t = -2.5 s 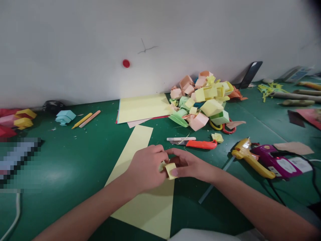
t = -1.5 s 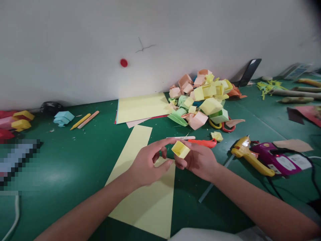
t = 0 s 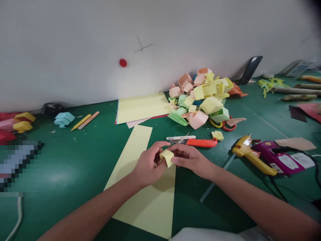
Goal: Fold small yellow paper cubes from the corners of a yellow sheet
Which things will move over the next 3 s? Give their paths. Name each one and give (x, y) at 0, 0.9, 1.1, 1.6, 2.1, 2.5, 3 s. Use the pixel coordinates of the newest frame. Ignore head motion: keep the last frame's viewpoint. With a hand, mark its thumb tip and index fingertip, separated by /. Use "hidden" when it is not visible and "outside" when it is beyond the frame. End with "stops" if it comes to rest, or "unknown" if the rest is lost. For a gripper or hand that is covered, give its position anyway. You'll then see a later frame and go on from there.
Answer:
small yellow paper cube: (167, 158) (134, 132) (104, 140) (93, 142) stops
L-shaped yellow paper sheet: (148, 192) (148, 192) (148, 192) (148, 192) (148, 192) (134, 185) (143, 180)
left hand: (168, 159)/(169, 145) (136, 139)/(131, 131) (106, 144)/(102, 139) (98, 144)/(82, 131) (127, 151)/(123, 140) (127, 151)/(127, 142) (127, 153)/(126, 142)
right hand: (171, 159)/(165, 153) (172, 170)/(161, 163) (173, 175)/(161, 169) (172, 179)/(161, 178) (171, 179)/(162, 178) (171, 178)/(163, 176) (175, 168)/(169, 171)

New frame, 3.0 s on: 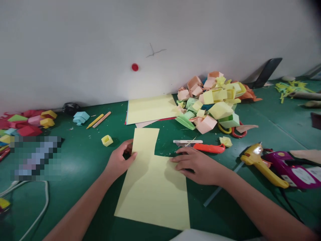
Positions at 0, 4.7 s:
L-shaped yellow paper sheet: (152, 181) (152, 170)
left hand: (136, 153)/(136, 142) (121, 159)/(114, 153)
right hand: (181, 171)/(175, 173) outside

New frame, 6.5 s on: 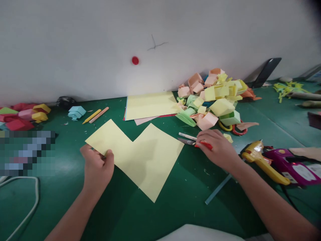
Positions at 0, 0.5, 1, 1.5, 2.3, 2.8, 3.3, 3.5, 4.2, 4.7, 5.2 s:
L-shaped yellow paper sheet: (141, 155) (142, 155) (142, 156) (138, 152) (153, 155) (164, 161) (165, 161) (165, 161) (158, 152) (163, 156) (165, 156)
orange utility knife: (205, 145) (207, 146) (207, 146) (207, 146) (215, 146) (215, 145) (209, 145) (205, 145) (203, 145) (207, 148) (210, 151)
left hand: (113, 151)/(100, 144) (115, 151)/(101, 145) (115, 151)/(102, 146) (111, 150)/(95, 140) (124, 157)/(123, 135) (132, 182)/(136, 150) unknown
right hand: (200, 141)/(198, 143) (232, 137)/(227, 131) (236, 142)/(223, 137) (213, 150)/(207, 133) (212, 146)/(207, 140) (210, 145)/(207, 140) (202, 144)/(202, 142) (200, 144)/(198, 140) (197, 144)/(193, 139) (192, 156)/(185, 147) (162, 230)/(145, 204)

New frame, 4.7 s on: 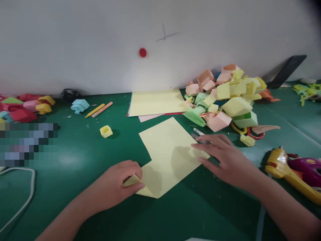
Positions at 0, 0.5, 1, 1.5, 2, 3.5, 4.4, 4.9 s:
L-shaped yellow paper sheet: (168, 156) (170, 156) (169, 157) (169, 154) (162, 147) (164, 154) (164, 147) (166, 146)
orange utility knife: (217, 150) (222, 154) stops
left hand: (142, 181)/(136, 184) (147, 181)/(151, 170) (134, 192)/(140, 190) (124, 199)/(137, 189) (143, 206)/(156, 198) (144, 186)/(153, 189) (162, 211)/(164, 199) (158, 201)/(158, 194)
right hand: (201, 158)/(192, 147) outside/(146, 209) outside/(146, 213) (166, 218)/(146, 198) (176, 184)/(157, 184) (185, 184)/(171, 194) (179, 190)/(172, 192) (175, 190)/(171, 192)

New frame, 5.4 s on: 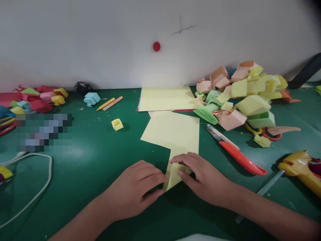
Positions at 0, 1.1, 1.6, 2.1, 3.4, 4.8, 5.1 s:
left hand: (162, 189)/(170, 183) (161, 210)/(176, 198) (161, 210)/(181, 201) (161, 204)/(176, 198) (158, 200)/(174, 198) (154, 199)/(175, 200) (155, 198)/(175, 200)
right hand: (180, 171)/(171, 164) (179, 174)/(172, 167) (178, 170)/(171, 162) (179, 167)/(172, 165) (178, 165)/(173, 168) stops

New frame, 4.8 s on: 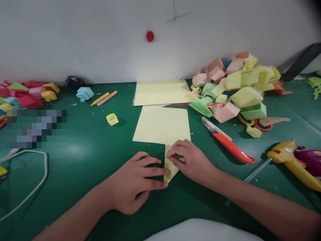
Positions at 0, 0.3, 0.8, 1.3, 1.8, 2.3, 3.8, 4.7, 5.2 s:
left hand: (150, 189)/(169, 189) (150, 188)/(169, 189) (150, 188)/(168, 189) (150, 190)/(169, 189) (153, 187)/(169, 190) (152, 187)/(166, 190) (152, 186)/(168, 189) (153, 187)/(168, 189) (159, 198)/(179, 192)
right hand: (173, 157)/(168, 160) (173, 157)/(168, 160) (173, 157)/(168, 160) (172, 157)/(168, 160) (172, 159)/(168, 162) (176, 192)/(172, 187) (200, 156)/(198, 162) (205, 143)/(200, 148) (217, 139)/(215, 130)

